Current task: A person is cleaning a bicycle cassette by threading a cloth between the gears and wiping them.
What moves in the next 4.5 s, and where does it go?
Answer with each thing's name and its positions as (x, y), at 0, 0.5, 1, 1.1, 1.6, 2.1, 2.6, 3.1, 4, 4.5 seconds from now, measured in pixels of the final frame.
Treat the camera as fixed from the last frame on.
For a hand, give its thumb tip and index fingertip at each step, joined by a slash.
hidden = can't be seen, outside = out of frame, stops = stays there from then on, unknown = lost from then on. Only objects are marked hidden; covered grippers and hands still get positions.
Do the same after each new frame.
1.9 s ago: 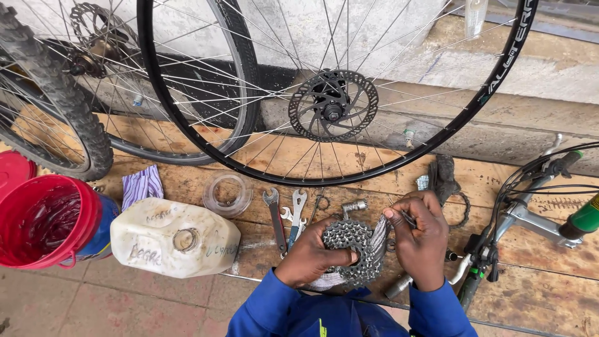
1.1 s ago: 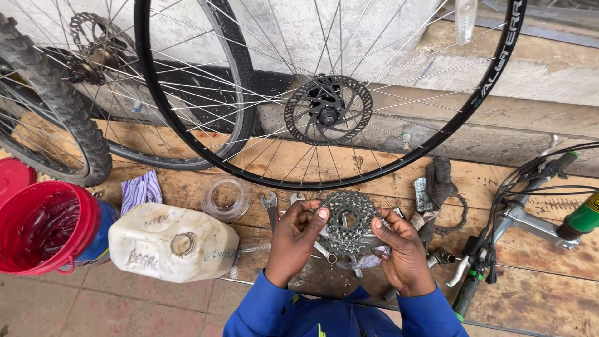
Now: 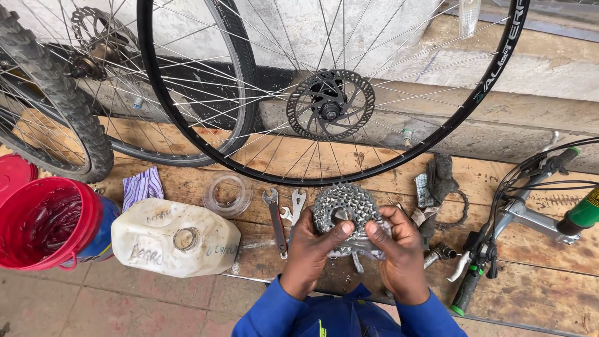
silver bicycle cassette: (344, 213) (333, 224) (336, 244) (327, 232) (314, 220) (313, 223) (312, 225) (310, 224) (324, 212) (336, 216)
narrow striped cloth strip: (356, 245) (364, 241) (380, 224) (386, 227) (417, 220) (395, 215) (382, 220) (372, 221) (341, 252) (332, 264)
left hand: (349, 224)/(325, 218) (334, 218)/(307, 197) (342, 244)/(328, 211) (329, 229)/(309, 201) (311, 217)/(287, 195) (310, 219)/(285, 196) (310, 221)/(291, 199) (303, 216)/(292, 204) (318, 208)/(301, 192) (330, 212)/(304, 204)
right hand: (369, 225)/(377, 214) (366, 227)/(376, 244) (449, 176)/(455, 200) (469, 178)/(467, 192) (506, 185)/(508, 205) (431, 202)/(445, 210) (399, 228)/(416, 221) (380, 219)/(379, 226) (341, 242)/(352, 255) (329, 258)/(334, 272)

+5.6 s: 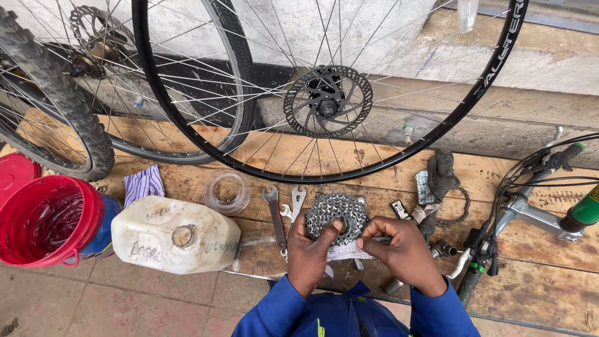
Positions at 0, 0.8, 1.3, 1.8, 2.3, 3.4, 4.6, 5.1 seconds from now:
silver bicycle cassette: (337, 223) (340, 233) (354, 220) (346, 222) (340, 235) (354, 240) (403, 237) (399, 235)
narrow striped cloth strip: (347, 251) (354, 246) (344, 236) (354, 241) (352, 246) (376, 234) (378, 237) (426, 244)
left hand: (338, 221)/(329, 216) (343, 231)/(324, 204) (330, 216)/(322, 211) (347, 217)/(321, 200) (342, 228)/(327, 204) (362, 237)/(363, 214) (368, 218)/(368, 211) (397, 228)/(386, 195)
right hand: (356, 240)/(363, 248) (363, 223)/(368, 226) (382, 216)/(387, 223) (373, 223)/(377, 232) (363, 226)/(367, 230) (374, 214)/(380, 220) (438, 225)/(440, 231) (437, 225)/(436, 231)

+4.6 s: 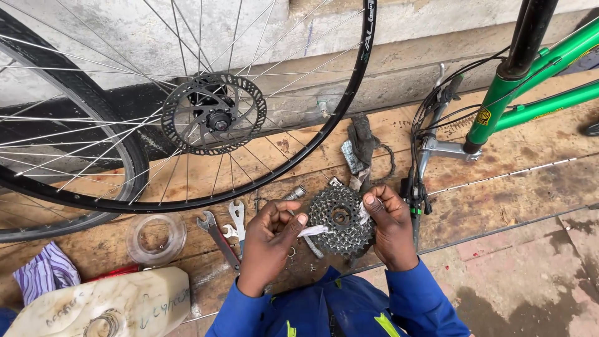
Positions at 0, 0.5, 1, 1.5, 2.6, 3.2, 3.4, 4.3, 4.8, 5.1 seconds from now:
silver bicycle cassette: (340, 220) (334, 223) (320, 232) (308, 221) (302, 214) (289, 204) (291, 205) (292, 214) (295, 216) (298, 221)
narrow striped cloth strip: (317, 230) (360, 221) (345, 230) (340, 207) (293, 268) (312, 267) (310, 250) stops
left hand: (301, 218)/(300, 208) (326, 222)/(311, 186) (327, 230)/(305, 196) (312, 225)/(285, 191) (277, 211)/(275, 187) (283, 210)/(257, 206) (283, 210)/(260, 203) (288, 217)/(252, 207) (298, 218)/(281, 207) (299, 224)/(279, 202)
right hand: (366, 196)/(370, 201) (364, 198)/(365, 204) (342, 206)/(346, 210) (386, 173)/(389, 183) (329, 210)/(343, 227) (306, 272)/(295, 263) (308, 253)/(312, 239) (311, 245)/(323, 244) (316, 230)/(327, 237) (320, 224)/(330, 227)

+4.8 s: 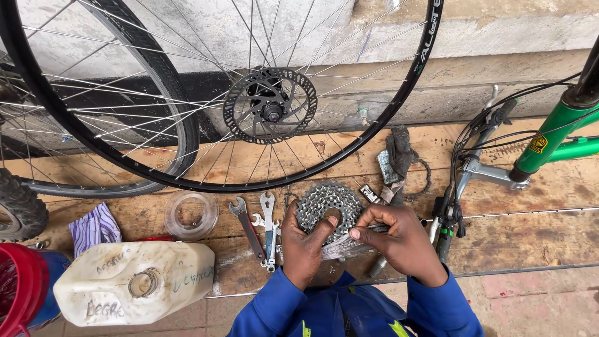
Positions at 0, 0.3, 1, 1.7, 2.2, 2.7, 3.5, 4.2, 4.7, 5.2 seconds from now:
silver bicycle cassette: (329, 214) (331, 220) (339, 241) (335, 220) (341, 217) (338, 216) (311, 193) (313, 207) (324, 226) (327, 227)
narrow striped cloth strip: (341, 247) (341, 248) (342, 261) (323, 239) (322, 229) (307, 224) (302, 210) (281, 193) (299, 197) (303, 187)
left hand: (333, 216)/(317, 204) (333, 222)/(314, 199) (341, 240)/(324, 211) (310, 213)/(297, 206) (298, 226)/(304, 222) (270, 224)/(268, 202) (297, 185)/(313, 198) (315, 197)/(293, 196) (331, 218)/(322, 210) (316, 185)/(297, 209)
right hand: (350, 230)/(359, 239) (354, 225)/(363, 231) (358, 217)/(366, 223) (359, 208)/(365, 214) (371, 206)/(378, 209) (367, 204)/(373, 208) (337, 201)/(341, 210) (334, 193)/(344, 203) (339, 194)/(349, 200) (344, 213)/(339, 196)

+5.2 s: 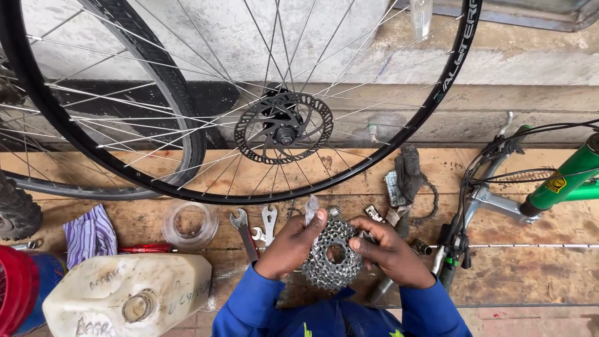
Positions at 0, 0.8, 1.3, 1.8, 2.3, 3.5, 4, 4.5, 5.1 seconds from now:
silver bicycle cassette: (334, 255) (339, 209) (324, 213) (322, 221) (332, 228) (338, 229) (335, 225) (330, 225) (321, 212)
narrow striped cloth strip: (312, 211) (308, 198) (297, 197) (303, 205) (312, 208) (310, 210) (308, 213) (301, 219) (294, 209)
left hand: (326, 213)/(305, 234) (333, 222)/(333, 213) (327, 211)/(331, 217) (328, 217)/(297, 239) (337, 221)/(298, 218) (299, 206)/(293, 232) (292, 206)/(290, 226) (277, 204)/(278, 223) (327, 216)/(322, 214)
right hand: (352, 241)/(347, 220) (364, 213)/(366, 219) (344, 231)/(378, 246) (350, 223)/(384, 241) (356, 220)/(390, 236) (358, 218)/(376, 239) (359, 218)/(365, 235) (353, 220)/(361, 241) (345, 219)/(346, 238)

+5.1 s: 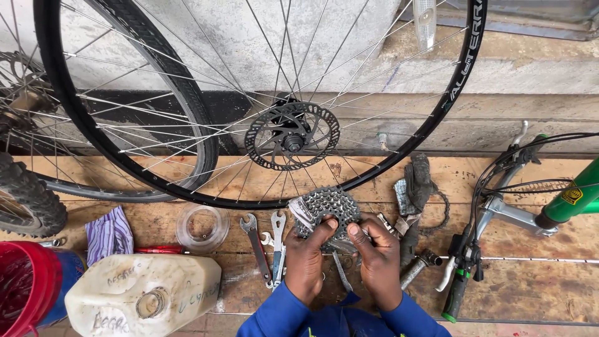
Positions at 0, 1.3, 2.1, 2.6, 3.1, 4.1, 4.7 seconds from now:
silver bicycle cassette: (328, 218) (317, 226) (314, 230) (312, 232) (325, 246) (331, 225) (319, 227)
narrow striped cloth strip: (302, 214) (310, 239) (322, 251) (326, 252) (298, 215) (289, 216) (295, 228)
left hand: (334, 222)/(330, 220) (314, 223)/(277, 225) (289, 209)/(296, 202) (287, 209)/(296, 221) (310, 214)/(312, 240) (306, 221)/(297, 202) (324, 225)/(321, 227)
right hand: (352, 226)/(353, 245) (345, 246)/(360, 253) (340, 247)/(358, 260) (340, 246)/(347, 256) (350, 237)/(358, 242) (360, 228)/(360, 237) (349, 230)/(354, 236)

